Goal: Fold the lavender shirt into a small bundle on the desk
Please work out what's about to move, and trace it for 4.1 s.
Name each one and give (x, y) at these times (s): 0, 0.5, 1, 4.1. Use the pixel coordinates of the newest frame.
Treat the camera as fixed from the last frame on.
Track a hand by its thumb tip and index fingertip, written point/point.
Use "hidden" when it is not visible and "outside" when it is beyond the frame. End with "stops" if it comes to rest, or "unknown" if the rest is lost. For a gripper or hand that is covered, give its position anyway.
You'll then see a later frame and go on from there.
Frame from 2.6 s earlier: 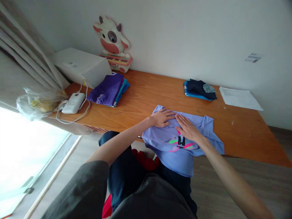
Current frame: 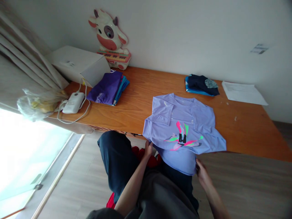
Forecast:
lavender shirt: (182, 130) (183, 131) (184, 138) (185, 121)
left hand: (155, 141)/(155, 139) (157, 157)/(155, 156) (149, 152)/(148, 149) (143, 122)/(143, 121)
right hand: (194, 160)/(194, 160) (200, 175)/(200, 172) (249, 176)/(244, 163) (221, 155)/(221, 155)

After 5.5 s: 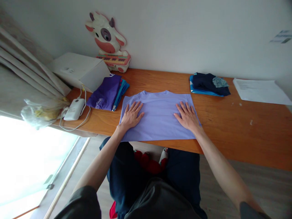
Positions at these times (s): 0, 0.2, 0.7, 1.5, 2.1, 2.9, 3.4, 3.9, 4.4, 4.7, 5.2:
left hand: (144, 113)/(143, 104) (144, 115)/(144, 105) (144, 116)/(145, 107) (143, 115)/(143, 108) (142, 116)/(144, 114) outside unknown
right hand: (175, 114)/(177, 104) (177, 117)/(178, 106) (178, 120)/(180, 109) (177, 120)/(180, 110) (177, 120)/(180, 110) (178, 118)/(182, 107) (178, 118)/(182, 108) (178, 118)/(182, 108) (195, 123)/(192, 117) (197, 152)/(192, 156) (194, 150)/(189, 154)

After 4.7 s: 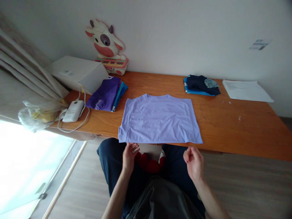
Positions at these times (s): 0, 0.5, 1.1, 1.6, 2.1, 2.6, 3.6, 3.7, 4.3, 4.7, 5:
left hand: (132, 143)/(137, 145) (121, 134)/(121, 137) (118, 126)/(117, 129) (118, 128)/(114, 123) (118, 131)/(119, 129) (119, 129)/(119, 127) (126, 106)/(125, 107) (126, 106)/(126, 106) (127, 104)/(126, 105) (128, 105)/(127, 100) (155, 112)/(153, 104)
right hand: (194, 146)/(189, 151) (191, 146)/(187, 149) (194, 146)/(189, 150) (200, 146)/(200, 150) (211, 144)/(213, 150) (211, 128)/(211, 126) (196, 108)/(198, 108) (195, 108)/(197, 108) (195, 108)/(197, 107) (192, 107)/(194, 103) (165, 113)/(164, 106)

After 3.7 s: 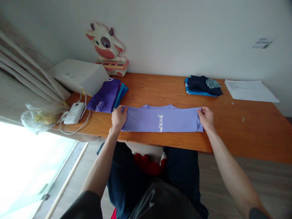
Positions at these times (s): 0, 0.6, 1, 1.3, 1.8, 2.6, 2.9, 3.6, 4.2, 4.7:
lavender shirt: (162, 119) (161, 118) (161, 118) (161, 118) (161, 117) (161, 121) (161, 121) (160, 122) (160, 122) (160, 125)
left hand: (127, 107)/(126, 108) (127, 106)/(126, 107) (129, 106)/(128, 102) (156, 113)/(154, 106) (158, 114)/(155, 105) (156, 117)/(155, 108) (154, 120)/(154, 111) (137, 120)/(134, 111) (135, 122)/(132, 112) (128, 129)/(128, 121)
right hand: (197, 109)/(199, 109) (197, 109)/(198, 108) (193, 108)/(196, 104) (165, 115)/(164, 108) (162, 117)/(164, 107) (158, 122)/(156, 112) (156, 124)/(155, 113) (177, 121)/(177, 111) (178, 123)/(178, 112) (177, 126)/(177, 114)

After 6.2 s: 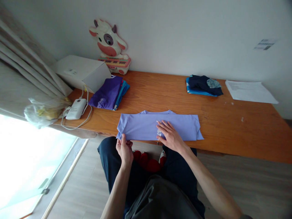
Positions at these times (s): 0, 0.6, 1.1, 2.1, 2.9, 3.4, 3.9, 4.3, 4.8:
lavender shirt: (160, 126) (169, 116) (172, 126) (177, 125) (178, 126) (178, 127) (177, 127) (180, 135) (181, 143)
left hand: (126, 133)/(125, 139) (175, 128)/(171, 129) (189, 158)/(188, 158) (181, 157)/(177, 157) (172, 149)/(170, 158) (181, 126)/(177, 117) (177, 126)/(171, 114) (180, 133)/(176, 120) (181, 140)/(182, 126)
right hand: (158, 136)/(154, 126) (187, 121)/(172, 110) (184, 129)/(189, 114) (191, 127)/(195, 112) (190, 137)/(197, 124) (194, 133)/(195, 124) (188, 130)/(195, 128) (192, 142)/(197, 139) (193, 153)/(192, 152)

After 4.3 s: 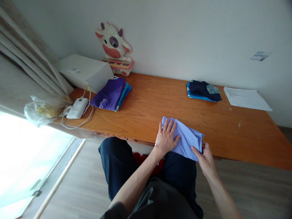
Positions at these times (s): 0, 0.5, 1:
lavender shirt: (181, 138) (182, 146) (184, 148)
left hand: (181, 136)/(177, 123) (182, 143)/(183, 129) (184, 143)/(184, 130)
right hand: (192, 145)/(196, 142) (193, 157)/(192, 155) (194, 158)/(194, 155)

